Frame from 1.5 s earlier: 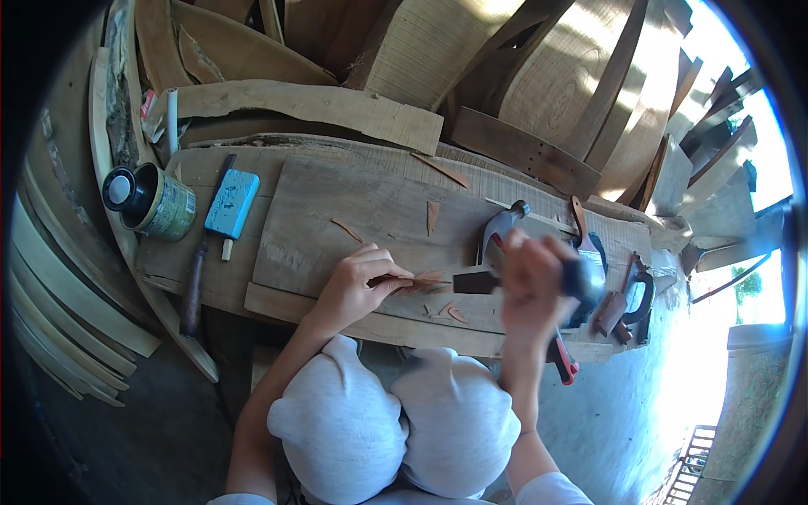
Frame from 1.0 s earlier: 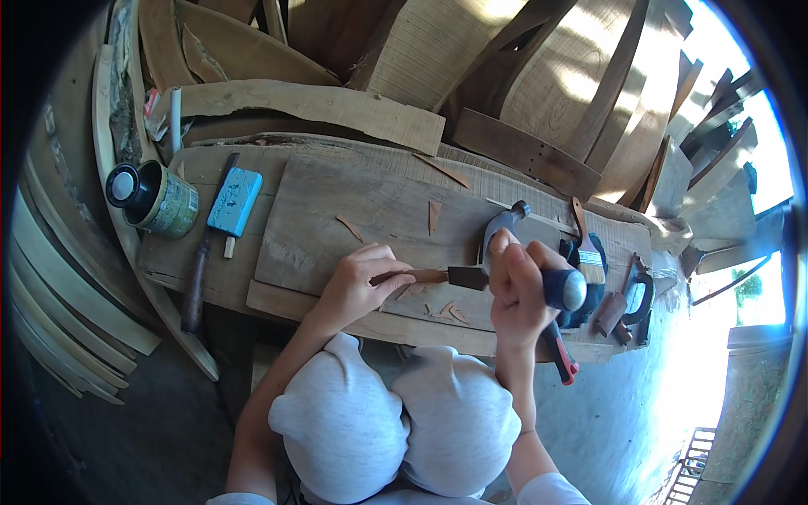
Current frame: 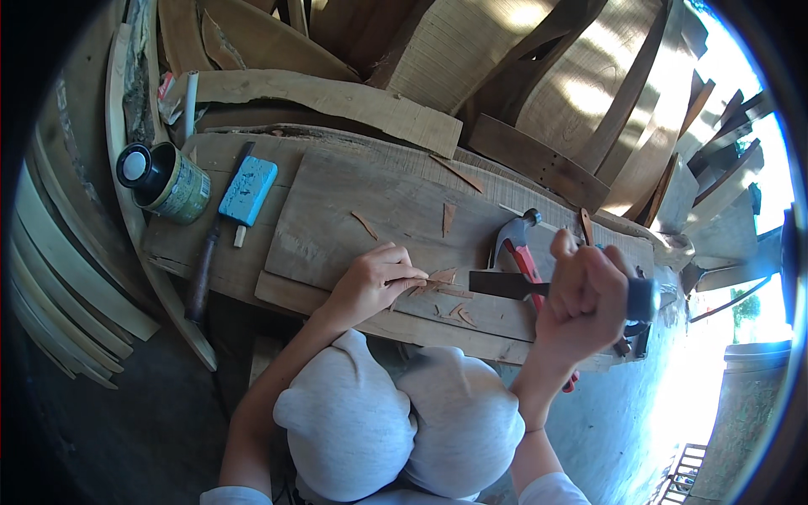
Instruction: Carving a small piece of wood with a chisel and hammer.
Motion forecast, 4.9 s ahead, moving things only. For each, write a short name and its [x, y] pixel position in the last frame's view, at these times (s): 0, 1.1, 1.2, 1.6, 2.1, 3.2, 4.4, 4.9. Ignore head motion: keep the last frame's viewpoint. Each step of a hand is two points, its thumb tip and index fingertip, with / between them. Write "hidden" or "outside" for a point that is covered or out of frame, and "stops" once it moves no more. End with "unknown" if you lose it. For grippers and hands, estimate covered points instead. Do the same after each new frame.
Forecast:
blue-handled chisel: [550, 290] [535, 292] [527, 288] [503, 284] [504, 282] [561, 265] [567, 246] [501, 242]
pointed wood piece: [419, 282] [421, 248] [417, 239] [415, 238] [418, 248] [425, 261] [421, 259] [411, 262]
left hand: [418, 285]/[424, 277] [410, 260]/[410, 249] [407, 257]/[408, 245] [409, 253]/[412, 233] [412, 260]/[417, 235] [415, 267]/[415, 262] [416, 265]/[414, 260] [409, 266]/[408, 262]
right hand: [594, 251]/[587, 296] [570, 261]/[562, 301] [557, 255]/[551, 298] [505, 245]/[509, 291] [507, 240]/[512, 287] [596, 223]/[592, 274] [603, 200]/[593, 247] [527, 197]/[530, 243]

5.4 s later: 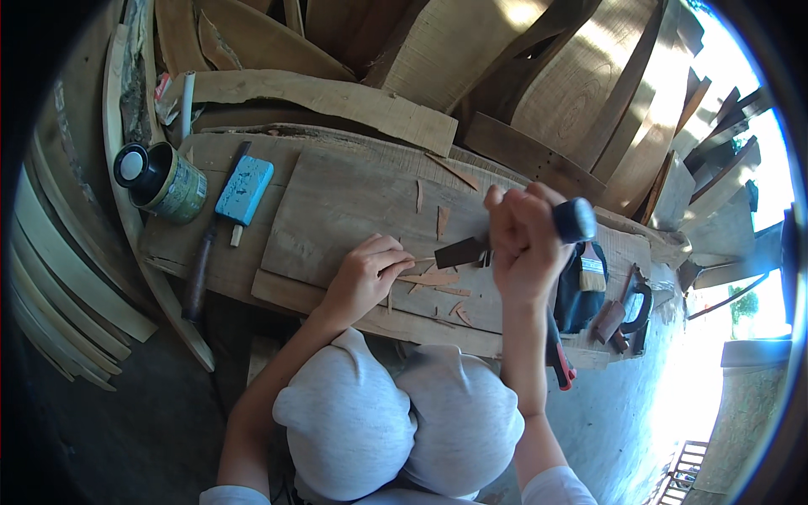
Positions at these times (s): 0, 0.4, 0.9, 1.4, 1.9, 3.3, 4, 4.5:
blue-handled chisel: [505, 240] [504, 246] [548, 250] [575, 265] [518, 250] [498, 244] [511, 257] [516, 350]
pointed wood piece: [412, 260] [411, 261] [417, 259] [421, 261] [411, 260] [410, 261] [409, 244] [396, 230]
left hand: [409, 262]/[406, 258] [407, 262]/[406, 258] [411, 263]/[410, 259] [413, 266]/[413, 260] [409, 267]/[409, 261] [410, 263]/[407, 257] [406, 254]/[404, 248] [392, 238]/[392, 227]
right hand: [527, 193]/[527, 235] [525, 195]/[532, 240] [582, 200]/[575, 250] [605, 225]/[599, 275] [532, 213]/[530, 252] [494, 199]/[501, 241] [521, 223]/[525, 261] [531, 353]/[526, 346]

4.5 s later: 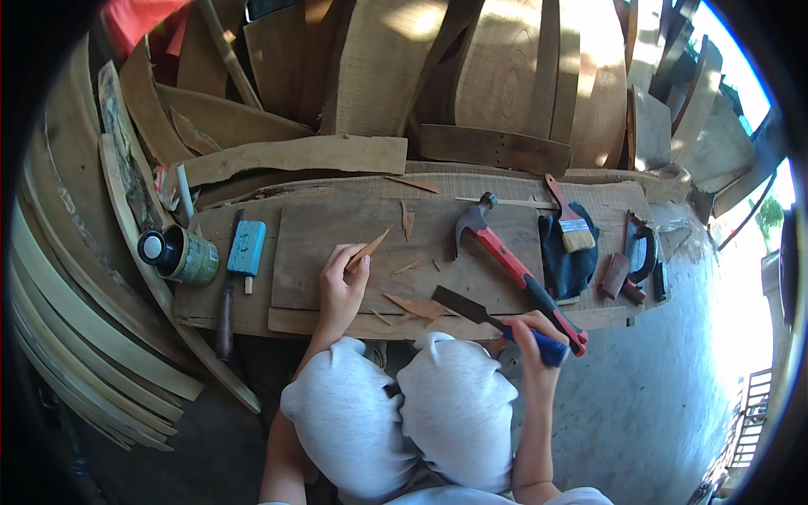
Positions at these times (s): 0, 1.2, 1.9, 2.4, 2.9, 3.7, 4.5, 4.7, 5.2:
blue-handled chisel: [497, 324] [578, 368] [568, 361] [583, 369] [574, 369] [530, 321] [519, 310] stops
pointed wood piece: [369, 250] [460, 310] hidden hidden hidden hidden hidden hidden hidden
left hand: [367, 257]/[365, 248] [461, 322]/[464, 306] [410, 309]/[432, 291] [436, 311]/[447, 299] [450, 355]/[482, 349] [400, 259]/[424, 222] [385, 255]/[389, 236] [362, 254]/[358, 244] [348, 280]/[342, 276]
right hand: [512, 324]/[507, 318] [607, 361]/[586, 363] [597, 353]/[578, 356] [619, 365]/[598, 366] [610, 363]/[589, 366] [551, 344]/[541, 326] [545, 333]/[540, 315] stops

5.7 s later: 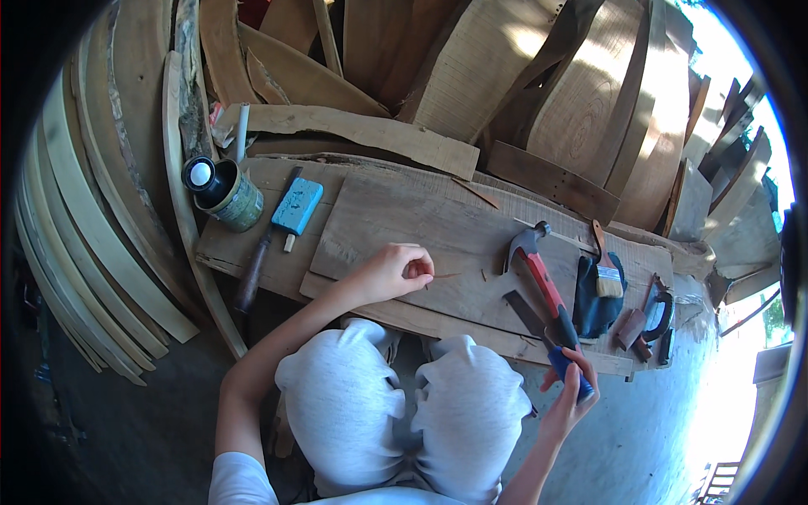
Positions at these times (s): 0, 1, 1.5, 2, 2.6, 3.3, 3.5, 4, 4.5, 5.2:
blue-handled chisel: [550, 346] [531, 307] [525, 305] [524, 303] [524, 278] [533, 283] [555, 293] [563, 288] [564, 281] [523, 268]
thin wood splinter: [437, 276] [449, 278] [456, 276] stops
left hand: [433, 280]/[429, 274] [463, 290]/[459, 284] [464, 290]/[463, 284] [464, 287]/[462, 282] [458, 293]/[468, 285] [461, 289]/[463, 283] stops
right hand: [571, 364]/[569, 352] [528, 270]/[528, 307] [537, 275]/[533, 313] [530, 275]/[532, 313] [534, 238]/[540, 277] [548, 252]/[546, 285] [585, 272]/[580, 305] [586, 259]/[590, 298] [592, 245]/[591, 287] [533, 236]/[539, 271]

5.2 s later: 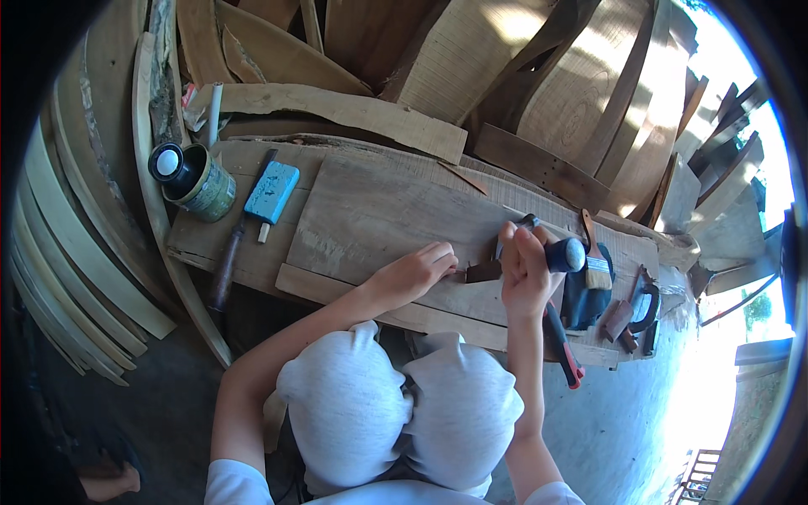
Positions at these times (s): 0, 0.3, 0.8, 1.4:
blue-handled chisel: [520, 264] [562, 275] [555, 266] [525, 273]
right hand: [532, 231]/[536, 268] [582, 241]/[584, 281] [582, 230]/[582, 273] [532, 241]/[536, 277]

